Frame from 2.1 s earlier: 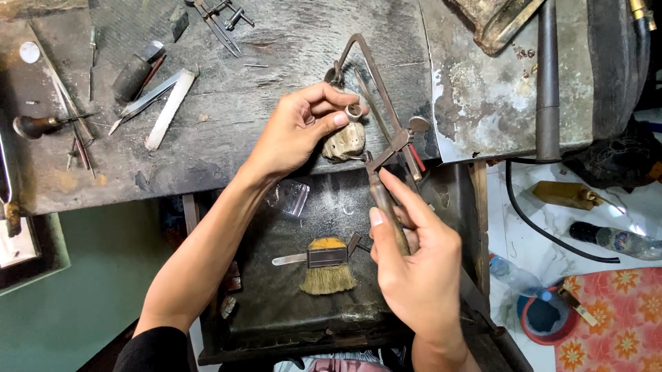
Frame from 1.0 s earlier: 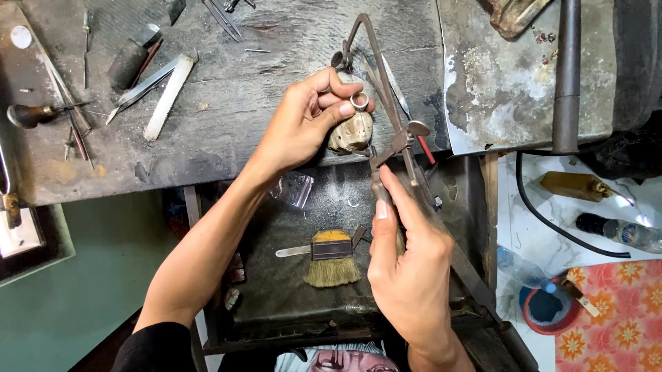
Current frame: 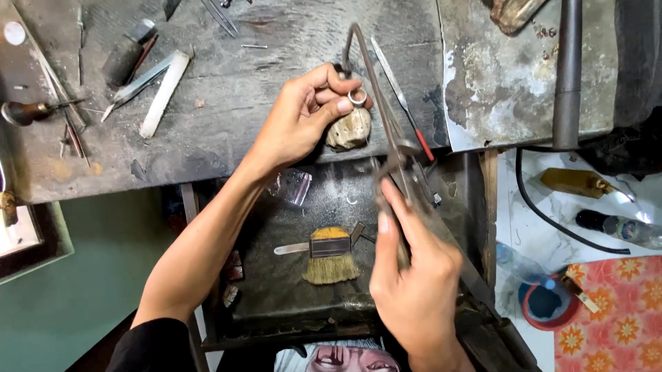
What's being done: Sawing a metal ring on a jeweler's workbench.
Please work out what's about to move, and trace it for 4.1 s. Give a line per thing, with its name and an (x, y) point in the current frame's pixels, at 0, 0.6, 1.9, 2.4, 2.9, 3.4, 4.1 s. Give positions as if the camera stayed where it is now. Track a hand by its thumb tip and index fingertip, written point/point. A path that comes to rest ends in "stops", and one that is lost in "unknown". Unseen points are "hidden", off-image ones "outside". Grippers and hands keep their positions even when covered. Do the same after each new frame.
jeweler's saw: (385, 136) (383, 137) (387, 148) (377, 107) (380, 145) (375, 111) (379, 128)
right hand: (385, 225)/(387, 186) (379, 221)/(381, 183) (377, 227)/(381, 189) (369, 197)/(374, 160) (376, 223)/(378, 185) (372, 201)/(374, 164) (373, 216)/(376, 177)

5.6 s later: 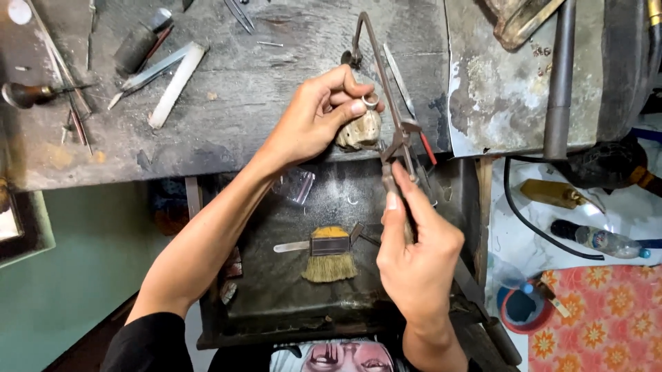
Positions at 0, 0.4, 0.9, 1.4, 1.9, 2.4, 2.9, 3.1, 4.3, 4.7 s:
jeweler's saw: (390, 119) (394, 103) (406, 108) (405, 107) (393, 105) (390, 110) (385, 119) (387, 122) (393, 125) (392, 132)
left hand: (361, 111)/(361, 103) (365, 107)/(366, 100) (357, 111)/(382, 80) (358, 107)/(378, 93) stops
right hand: (392, 205)/(396, 170) (393, 190)/(394, 157) (398, 182)/(395, 146) (391, 187)/(394, 148) (383, 192)/(389, 154) (384, 195)/(390, 158) (381, 201)/(387, 167) (383, 205)/(386, 171) (387, 213)/(393, 179) (391, 218)/(395, 183)

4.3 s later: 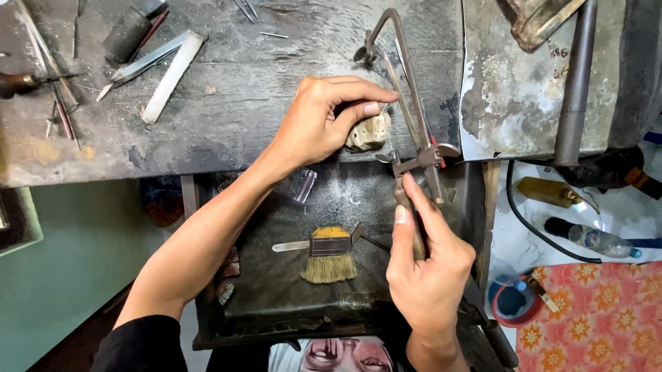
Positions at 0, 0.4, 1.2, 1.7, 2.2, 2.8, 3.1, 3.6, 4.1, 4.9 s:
silver metal ring: (384, 106) (381, 111) (370, 175) (324, 179) (284, 182) (282, 166) (299, 201) (328, 229) (347, 249) (331, 225)
jeweler's saw: (411, 129) (410, 138) (427, 222) (314, 271) (219, 202) (205, 176) (235, 234) (316, 277) (344, 296) (342, 276)
left hand: (374, 114)/(394, 101) (373, 111)/(391, 98) (329, 210)/(334, 170) outside/(318, 361) (108, 229)/(135, 262) (100, 184)/(113, 226) (186, 289)/(161, 312) outside/(353, 359) (334, 269)/(347, 251) (325, 244)/(336, 236)
right hand: (401, 221)/(408, 185) (405, 227)/(410, 191) (407, 302)/(395, 246) (328, 285)/(303, 284) (343, 171)/(333, 179) (342, 162)/(346, 189) (330, 184)/(321, 193) (323, 304)/(314, 254) (344, 317)/(341, 262) (348, 280)/(348, 273)

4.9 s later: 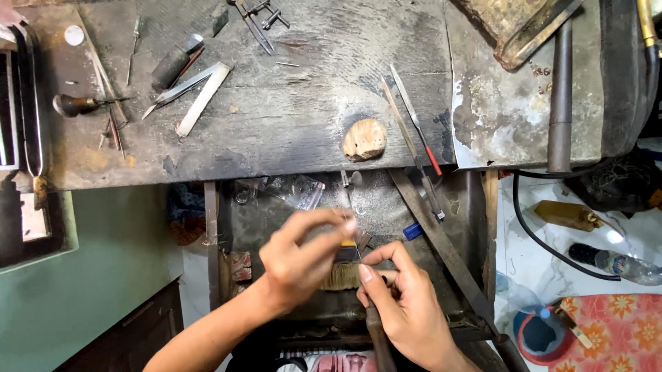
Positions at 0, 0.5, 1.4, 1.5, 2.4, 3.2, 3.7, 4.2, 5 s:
silver metal ring: (349, 220) (323, 186) (335, 200) (336, 202) (338, 197) (337, 201) (324, 186) (305, 136) (305, 136)
jeweler's saw: (358, 258) (381, 261) (388, 236) stops
yellow bristle brush: (342, 265) (342, 265) (326, 258) (327, 261) (403, 202) (371, 202) (371, 226) (330, 257) (330, 257)
left hand: (343, 239)/(353, 228) (328, 194)/(323, 175) (335, 211)/(323, 168) (335, 212)/(323, 170) (334, 207)/(326, 175) (330, 195)/(339, 188) (321, 196)/(325, 178) (331, 183)/(346, 155) (251, 216)/(264, 168)
right hand: (363, 277)/(363, 272) (377, 296)/(379, 280) (328, 274)/(337, 239) (334, 274)/(338, 251) (409, 209)/(442, 183) (400, 225)/(410, 211) (378, 238)/(393, 200) (377, 236)/(369, 237) (337, 251)/(333, 222)

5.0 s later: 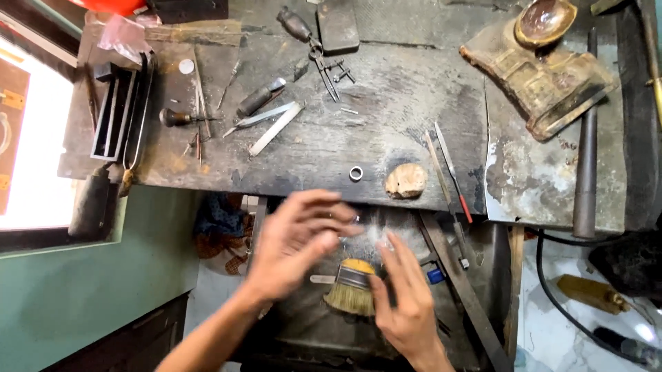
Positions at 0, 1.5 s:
left hand: (323, 225)/(337, 191) (358, 275)/(368, 263)
right hand: (372, 279)/(373, 251) (403, 309)/(408, 268)

